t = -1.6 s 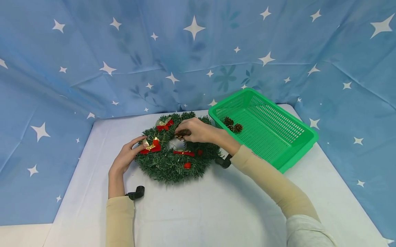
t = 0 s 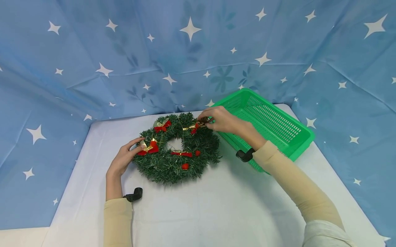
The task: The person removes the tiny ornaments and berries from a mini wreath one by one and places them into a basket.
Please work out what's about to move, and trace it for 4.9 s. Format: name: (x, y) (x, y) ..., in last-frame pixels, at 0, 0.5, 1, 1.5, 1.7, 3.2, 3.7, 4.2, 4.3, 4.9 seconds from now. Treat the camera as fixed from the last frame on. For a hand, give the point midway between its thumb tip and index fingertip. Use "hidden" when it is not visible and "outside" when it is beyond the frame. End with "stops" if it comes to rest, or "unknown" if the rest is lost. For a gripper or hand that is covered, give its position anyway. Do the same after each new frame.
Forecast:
small brown pine cone: (204, 121) (212, 119) (220, 118) (224, 119) (225, 119) (226, 121) stops
right hand: (205, 122) (215, 120) (223, 118) (228, 119) (228, 119) (229, 121) (224, 117) (220, 115) (219, 115) (207, 117)

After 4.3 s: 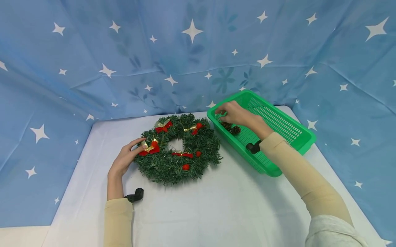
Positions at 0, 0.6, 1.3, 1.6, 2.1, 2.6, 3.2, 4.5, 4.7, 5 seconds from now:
tiny red ornament: (199, 126) (199, 126) (199, 126) (198, 125) (198, 125) (198, 124) (202, 122) (224, 116) (226, 118) (229, 120)
right hand: (220, 116) (208, 118) (201, 123) (200, 125) (200, 126) (201, 125) (204, 122) (225, 118) (228, 119) (231, 123)

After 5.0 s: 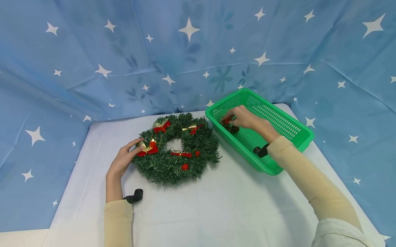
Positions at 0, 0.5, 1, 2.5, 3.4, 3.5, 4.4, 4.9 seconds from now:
tiny red ornament: (227, 119) (233, 126) (235, 133) hidden hidden hidden (233, 134) (233, 134)
right hand: (230, 122) (235, 130) (236, 135) (235, 131) (228, 121) (227, 121) (221, 122) (219, 124)

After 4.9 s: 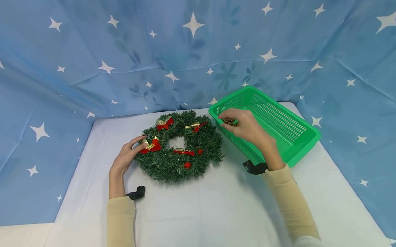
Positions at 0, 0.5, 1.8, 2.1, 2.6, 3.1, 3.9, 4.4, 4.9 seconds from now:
tiny red ornament: (200, 151) (200, 151) (200, 151) (200, 150) (200, 150) (200, 150) (202, 146) (206, 144) (214, 141)
right hand: (223, 122) (216, 132) (203, 149) (201, 152) (200, 153) (201, 154) (202, 149) (207, 148) (214, 144)

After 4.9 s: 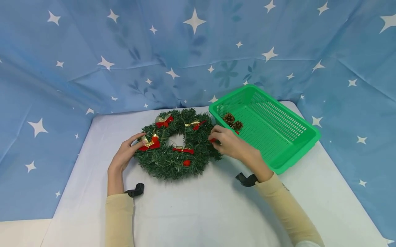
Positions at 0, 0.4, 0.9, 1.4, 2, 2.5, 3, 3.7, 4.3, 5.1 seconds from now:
tiny red ornament: (213, 140) (222, 134) (233, 127) (238, 124) (239, 127) (240, 131) hidden hidden hidden hidden
right hand: (214, 143) (222, 137) (233, 131) (239, 128) (240, 131) (243, 133) (243, 133) (242, 132) (236, 127) (221, 134)

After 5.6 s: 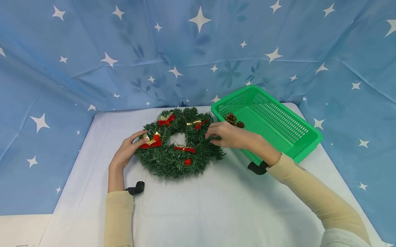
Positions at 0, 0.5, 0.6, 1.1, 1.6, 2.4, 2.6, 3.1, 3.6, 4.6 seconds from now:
tiny red ornament: (187, 161) (187, 161) (187, 161) (187, 161) (187, 163) (187, 161) (188, 160) (191, 155) (198, 147) (222, 130)
right hand: (212, 142) (201, 155) (198, 157) (192, 163) (190, 166) (190, 165) (191, 164) (193, 159) (201, 151) (224, 134)

